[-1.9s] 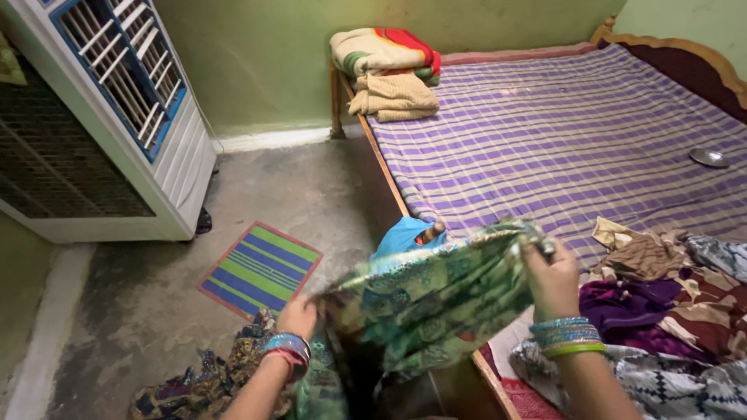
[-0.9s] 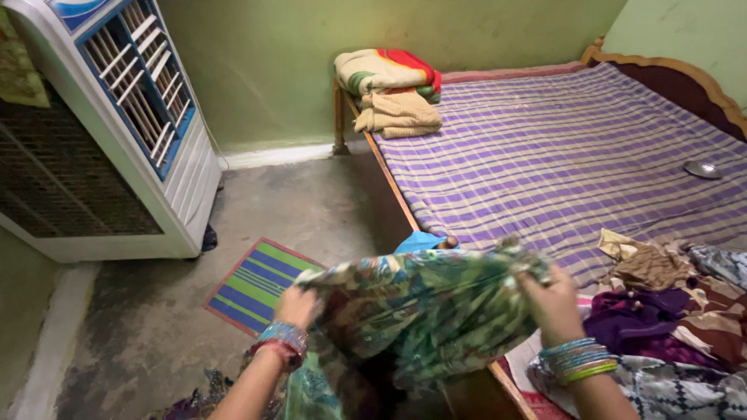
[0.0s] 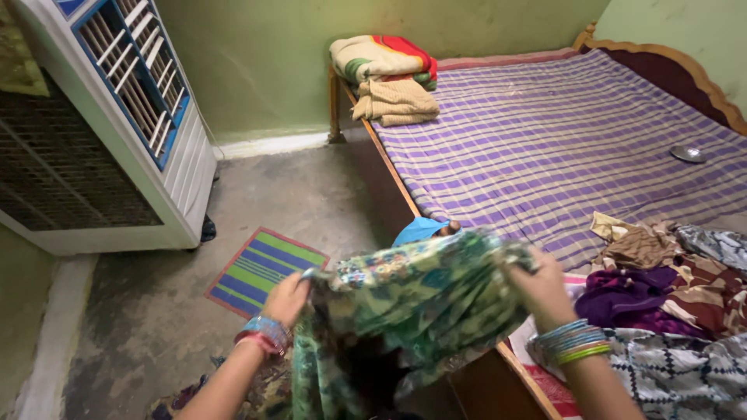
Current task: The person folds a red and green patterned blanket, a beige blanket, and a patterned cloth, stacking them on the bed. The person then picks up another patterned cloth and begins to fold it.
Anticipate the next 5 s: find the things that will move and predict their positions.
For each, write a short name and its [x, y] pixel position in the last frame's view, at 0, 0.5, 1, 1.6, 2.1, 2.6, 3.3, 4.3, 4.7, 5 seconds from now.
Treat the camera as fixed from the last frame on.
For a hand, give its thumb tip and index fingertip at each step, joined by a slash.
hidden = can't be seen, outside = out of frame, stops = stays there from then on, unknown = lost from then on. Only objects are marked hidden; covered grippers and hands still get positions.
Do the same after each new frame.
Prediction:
long green and brown patterned cloth: [397, 315] [403, 340] [404, 316] [380, 338] [380, 316] [369, 325] [356, 328] [325, 295] [361, 330] [359, 339]
left hand: [309, 280]/[309, 283] [440, 281]/[433, 261] [314, 305]/[314, 301] [399, 277]/[406, 252] [287, 313]/[289, 301] [399, 300]/[403, 241] [387, 282]/[387, 261] [394, 275]/[395, 279] [384, 280]/[407, 263] [389, 281]/[397, 276]
right hand: [497, 259]/[499, 256] [445, 285]/[438, 264] [524, 267]/[529, 258] [427, 273]/[420, 250] [507, 259]/[505, 243] [402, 280]/[394, 252] [386, 304]/[396, 255] [414, 297]/[408, 271] [463, 287]/[454, 276] [428, 287]/[426, 288]

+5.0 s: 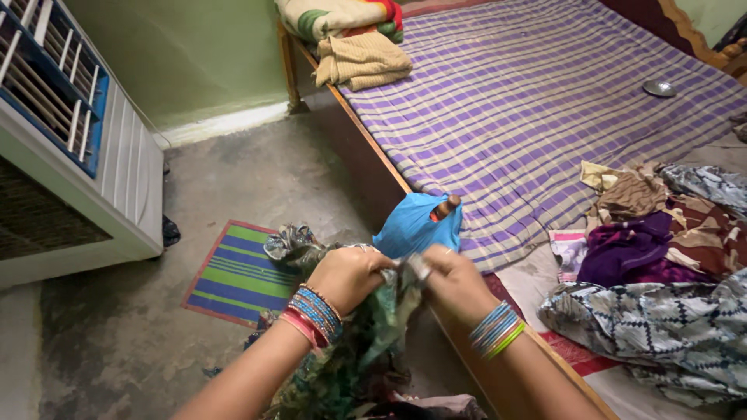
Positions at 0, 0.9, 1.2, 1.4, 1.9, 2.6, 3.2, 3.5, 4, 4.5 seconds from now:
long green and brown patterned cloth: [356, 338] [333, 318] [324, 323] [399, 323] [421, 332] [351, 314] [322, 332] [370, 335] [384, 337] [435, 330]
left hand: [383, 274]/[391, 266] [421, 273]/[412, 283] [424, 282]/[415, 292] [409, 304]/[403, 300] [428, 306]/[420, 295] [429, 268]/[433, 254] [380, 282]/[361, 265] [435, 258]/[450, 247] [450, 266]/[438, 252] [432, 274]/[418, 279]
right hand: [422, 269]/[420, 271] [432, 277]/[418, 274] [440, 292]/[435, 286] [487, 278]/[479, 277] [559, 268]/[548, 262] [468, 266]/[456, 234] [445, 228]/[436, 218] [450, 261]/[434, 249] [465, 245]/[453, 241] [544, 223]/[526, 219]

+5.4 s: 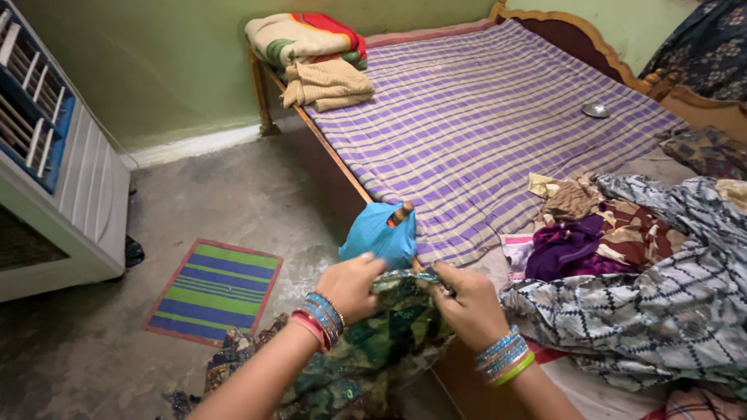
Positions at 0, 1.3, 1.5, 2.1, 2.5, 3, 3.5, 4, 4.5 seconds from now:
long green and brown patterned cloth: [379, 344] [393, 311] [378, 329] [374, 304] [372, 307] [359, 315] [366, 306] [351, 314] [337, 299]
left hand: [376, 285]/[379, 271] [310, 265]/[311, 265] [384, 249]/[387, 245] [318, 275]/[327, 258] [327, 251]/[339, 242] [332, 253]/[335, 243] [327, 254]/[332, 236] [294, 250]/[302, 239] [297, 217]/[312, 215]
right hand: [432, 287]/[430, 272] [495, 244]/[491, 236] [413, 280]/[412, 256] [448, 248]/[456, 223] [444, 277]/[433, 242] [415, 262]/[406, 249] [420, 270]/[406, 254] [419, 281]/[416, 255] [416, 284]/[399, 265]

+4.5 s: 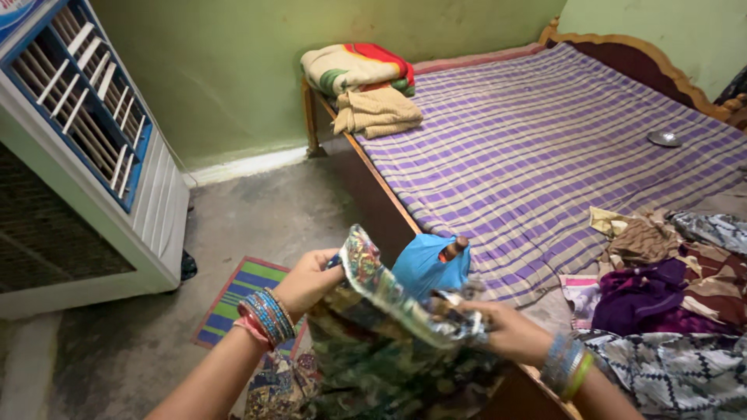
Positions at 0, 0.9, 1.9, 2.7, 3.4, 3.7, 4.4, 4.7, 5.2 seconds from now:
long green and brown patterned cloth: [385, 350] [336, 344] [358, 365] [383, 399] outside [431, 367] [395, 403] [385, 417] outside
left hand: [349, 264]/[363, 262] [392, 299]/[394, 297] [313, 290]/[320, 271] [344, 303]/[346, 285] [404, 314]/[393, 301] [400, 353]/[387, 346] [428, 352]/[421, 348] [450, 365]/[442, 357] [472, 364]/[449, 357]
right hand: [467, 337]/[449, 315] [410, 293]/[414, 287] [404, 293]/[405, 283] [411, 353]/[410, 282] [408, 337]/[401, 321] [452, 266]/[448, 270] [496, 256]/[494, 268] [489, 277]/[480, 279] [476, 280]/[473, 283]

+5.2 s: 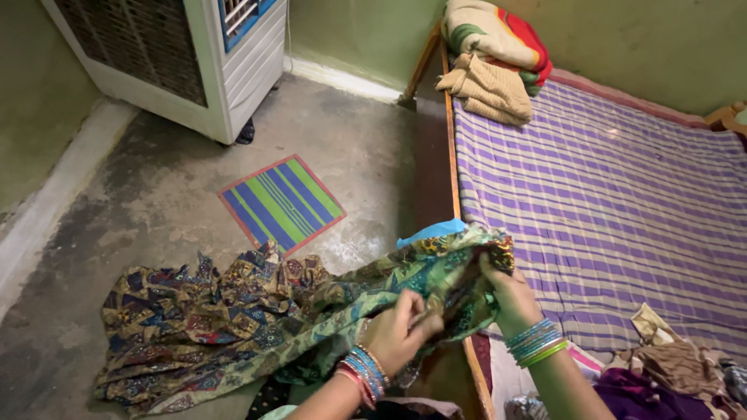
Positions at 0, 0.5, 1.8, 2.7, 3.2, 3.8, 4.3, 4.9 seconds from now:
long green and brown patterned cloth: [327, 315] [325, 314] [431, 229] [386, 304] [393, 296] [389, 285] [349, 282] [304, 265]
left hand: [433, 321]/[416, 304] [366, 339]/[359, 327] [356, 153]/[355, 145] [360, 278]/[362, 268] [352, 250]/[364, 236] [363, 270]/[372, 251] [331, 177]/[348, 183] [255, 165]/[271, 173]
right hand: [485, 258]/[480, 261] [528, 263]/[522, 267] [600, 245]/[586, 245] [476, 265]/[485, 250] [507, 282]/[520, 276] [470, 243]/[479, 213] [429, 266]/[421, 280] [423, 198]/[424, 195]

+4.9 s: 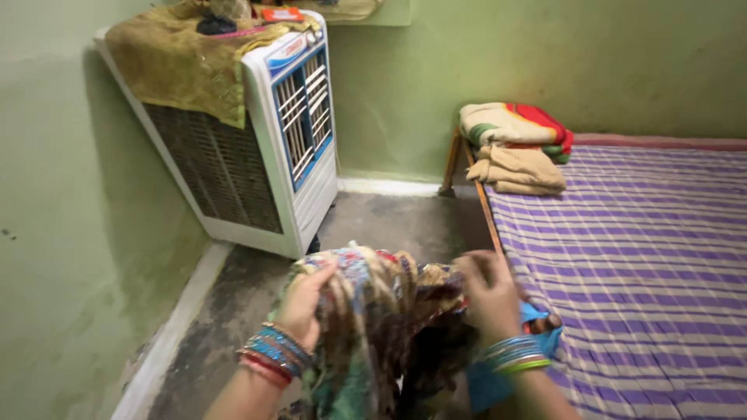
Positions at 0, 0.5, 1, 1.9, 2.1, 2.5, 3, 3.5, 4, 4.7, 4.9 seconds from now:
long green and brown patterned cloth: [373, 333] [353, 362] [352, 333] [373, 283] [363, 294] [352, 325] [329, 322] [353, 319] [359, 303] [425, 271] [436, 293]
left hand: [331, 259]/[343, 263] [342, 260]/[361, 272] [310, 253]/[330, 258] [336, 252]/[332, 255] [295, 230]/[306, 239] [305, 263]/[314, 264] [298, 261]/[306, 265] [331, 289]/[334, 287] [336, 237]/[338, 233] [370, 222]/[375, 219] [381, 203]/[386, 218]
right hand: [464, 267]/[467, 265] [376, 275]/[372, 263] [393, 336]/[400, 314] [450, 261]/[430, 271] [480, 247]/[440, 263] [426, 269]/[404, 283] [397, 254]/[384, 253] [386, 277]/[376, 264] [430, 250]/[417, 242] [532, 215]/[491, 211] [524, 218]/[515, 222]

